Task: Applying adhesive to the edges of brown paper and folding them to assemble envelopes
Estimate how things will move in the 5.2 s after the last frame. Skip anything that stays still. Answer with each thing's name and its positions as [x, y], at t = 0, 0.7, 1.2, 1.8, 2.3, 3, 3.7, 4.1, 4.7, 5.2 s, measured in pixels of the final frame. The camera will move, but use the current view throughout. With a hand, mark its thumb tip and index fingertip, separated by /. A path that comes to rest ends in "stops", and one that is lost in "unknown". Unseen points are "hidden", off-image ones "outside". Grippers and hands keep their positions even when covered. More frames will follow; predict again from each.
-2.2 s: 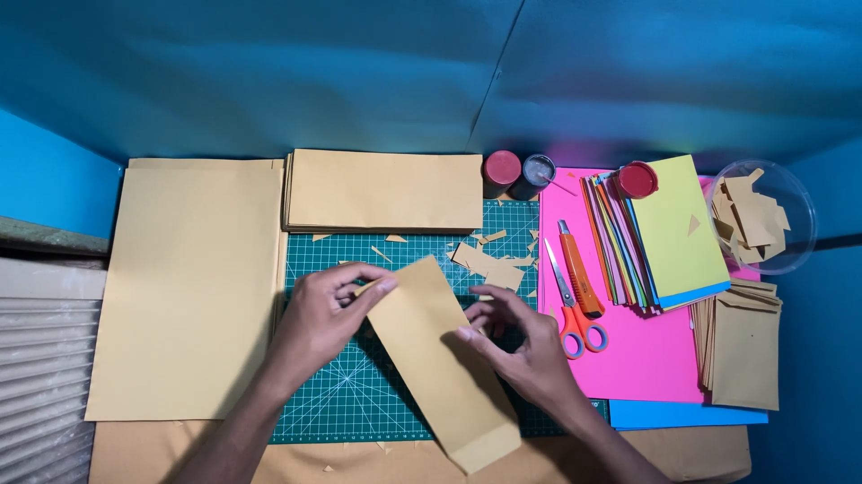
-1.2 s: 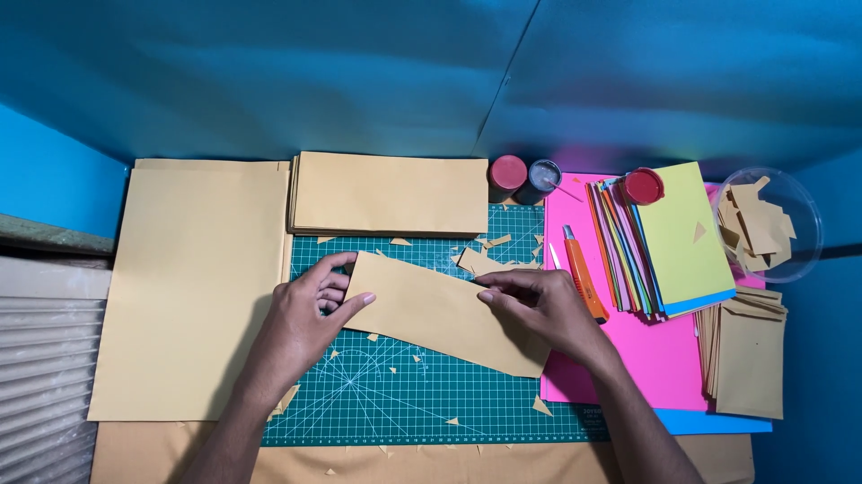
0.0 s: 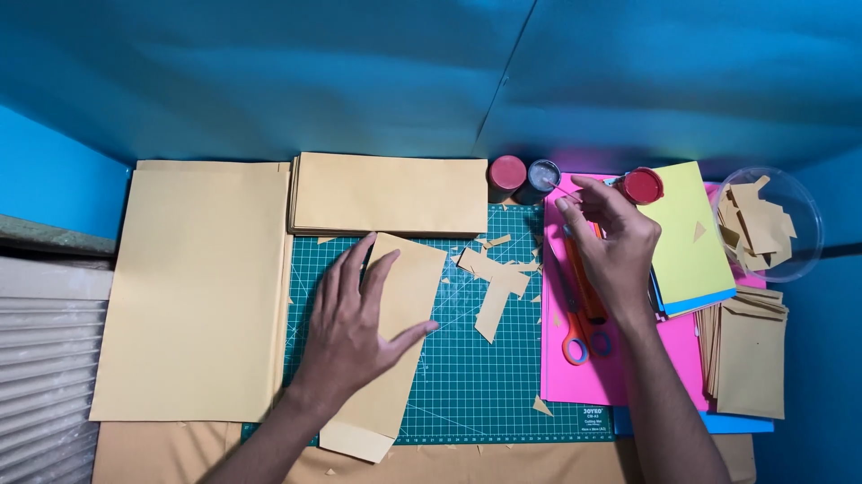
pink cotton swab: [560, 190] [555, 180] [547, 182] [534, 225] [482, 281] [465, 279] [464, 274] [462, 278] [457, 287] [452, 292]
left hand: [435, 323]/[394, 252] [424, 339]/[414, 307] [405, 323]/[412, 315] [400, 324]/[413, 323] [403, 321]/[416, 317] stops
right hand: [563, 201]/[574, 175] [552, 181]/[554, 171] [550, 183]/[544, 177] [545, 243]/[554, 228] [485, 287]/[484, 276] [479, 283]/[476, 276] [474, 279]/[472, 271] [468, 283]/[467, 274] [463, 291]/[462, 288] [461, 294]/[458, 291]

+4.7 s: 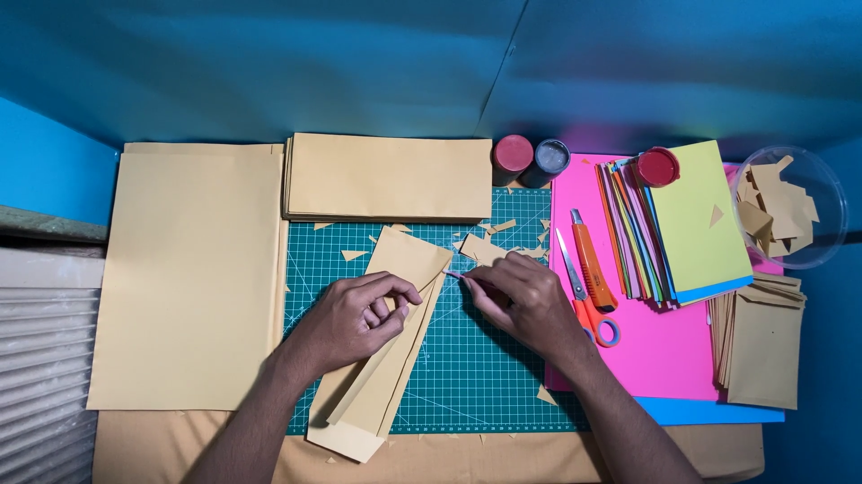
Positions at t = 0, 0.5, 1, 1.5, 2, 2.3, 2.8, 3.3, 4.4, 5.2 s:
pink cotton swab: [459, 276] [454, 280] [459, 272] [451, 287] [451, 286] [449, 287] [452, 282] [446, 296] [445, 297] [459, 280]
left hand: [399, 309]/[416, 301] [400, 308]/[415, 302] [399, 310]/[414, 304] [400, 311]/[413, 305] [400, 311]/[413, 305] [398, 310]/[413, 304] [400, 310]/[413, 304] [399, 313]/[413, 307] [399, 311]/[413, 306] [415, 324]/[424, 295]
right hand: [466, 279]/[465, 276] [464, 283]/[461, 279] [468, 277]/[466, 275] [460, 288]/[460, 288] [461, 289]/[460, 288] [463, 291]/[462, 291] [464, 288]/[463, 288] [459, 300]/[460, 303] [454, 298]/[454, 302] [473, 279]/[465, 275]

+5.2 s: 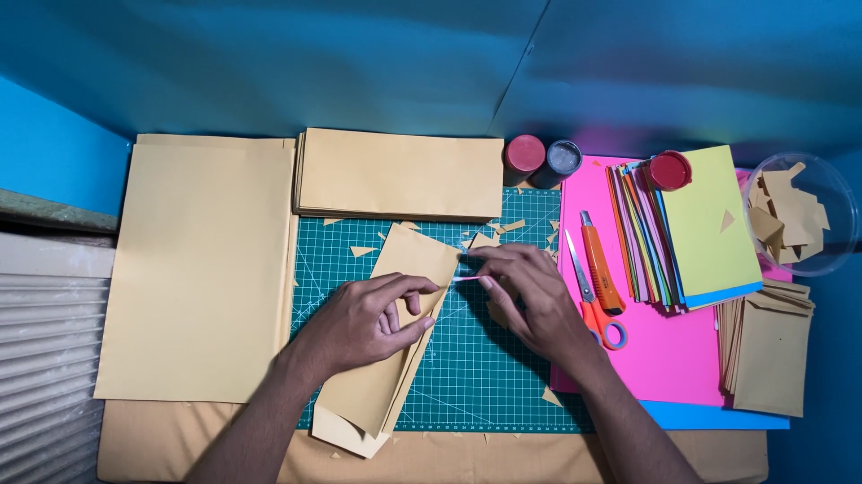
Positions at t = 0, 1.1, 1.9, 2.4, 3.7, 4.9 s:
pink cotton swab: [469, 278] [450, 300] [449, 301] [584, 198] [498, 274] [451, 300]
left hand: [424, 321]/[433, 293] [428, 317]/[426, 311] [405, 344]/[418, 323] [416, 325]/[429, 317] [414, 323]/[423, 307] [411, 319]/[422, 299]
right hand: [483, 278]/[474, 273] [452, 305]/[444, 299] [455, 305]/[446, 303] [598, 207]/[596, 205] [511, 278]/[513, 270] [462, 299]/[458, 293]

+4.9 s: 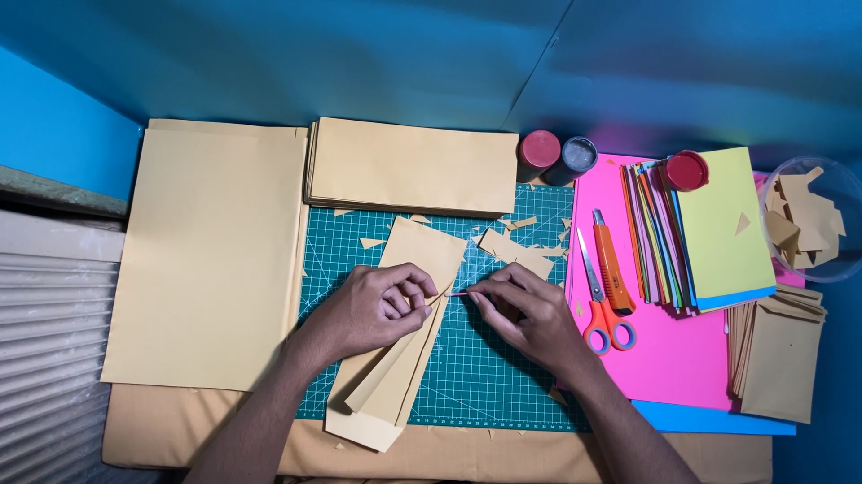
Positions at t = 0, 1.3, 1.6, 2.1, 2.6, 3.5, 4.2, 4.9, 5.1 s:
pink cotton swab: [461, 294] [453, 310] [453, 309] [449, 313] [448, 314] [443, 321] [443, 324] [453, 301] [454, 296]
right hand: [472, 294]/[468, 288] [465, 306]/[462, 304] [465, 306]/[462, 304] [464, 308]/[458, 304] [463, 306]/[455, 299] [458, 313]/[450, 311] [458, 314]/[452, 313] [468, 298]/[464, 295] [470, 295]/[466, 290]

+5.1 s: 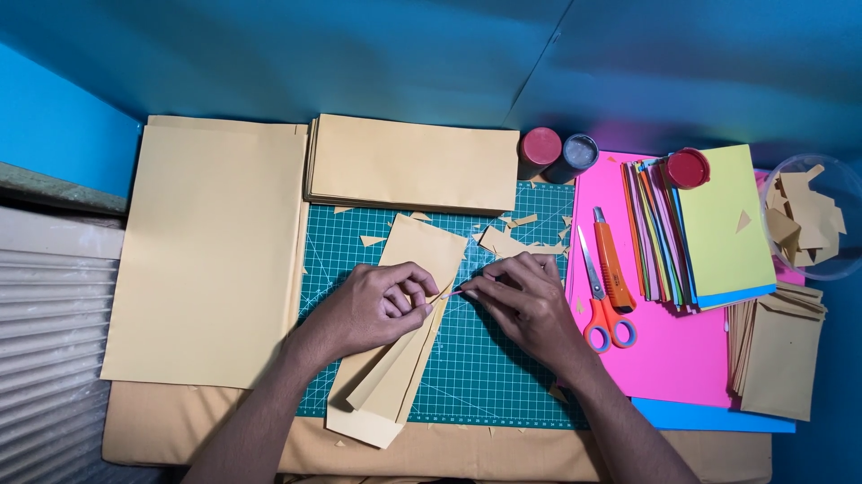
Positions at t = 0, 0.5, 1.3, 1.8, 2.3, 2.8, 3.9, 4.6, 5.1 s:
pink cotton swab: [455, 293] [461, 289] [459, 320] [455, 326] [450, 332] [448, 342] [441, 364] [466, 337] [585, 206]
left hand: [420, 310]/[432, 292] [420, 311]/[431, 293] [440, 355]/[432, 301] [417, 357]/[426, 318] [417, 345]/[429, 314] [402, 364]/[419, 330] [405, 372]/[426, 330] [393, 386]/[432, 347] [409, 353]/[423, 338]
right hand: [471, 292]/[467, 288] [480, 285]/[474, 282] [460, 316]/[452, 315] [460, 323]/[451, 324] [459, 330]/[448, 331] [455, 340]/[446, 341] [451, 367]/[446, 356] [480, 330]/[472, 327] [601, 212]/[601, 206]

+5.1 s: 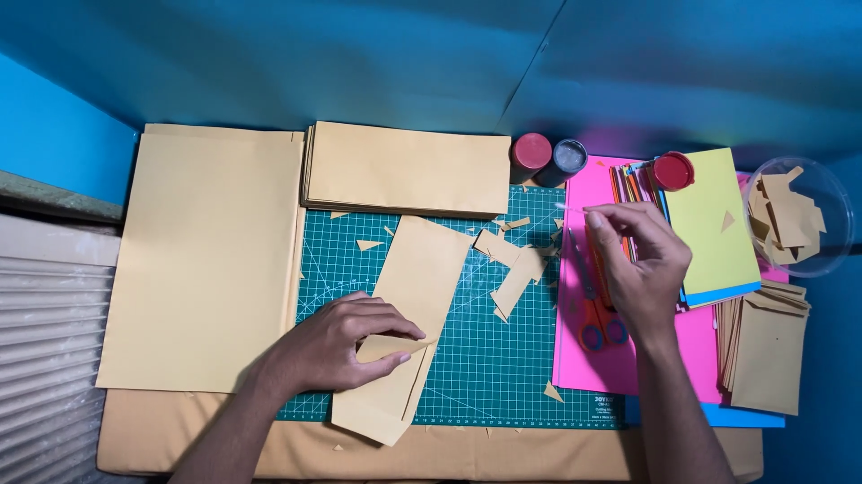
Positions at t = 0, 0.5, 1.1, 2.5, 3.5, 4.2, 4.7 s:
pink cotton swab: [575, 208] [582, 152] [605, 161] [444, 334] [438, 342] [439, 344] [434, 355]
right hand: [590, 213]/[590, 208] [603, 156]/[599, 158] [626, 162]/[626, 162] [456, 330]/[450, 326] [450, 334]/[444, 333] [448, 338]/[443, 335] [443, 348]/[441, 344]

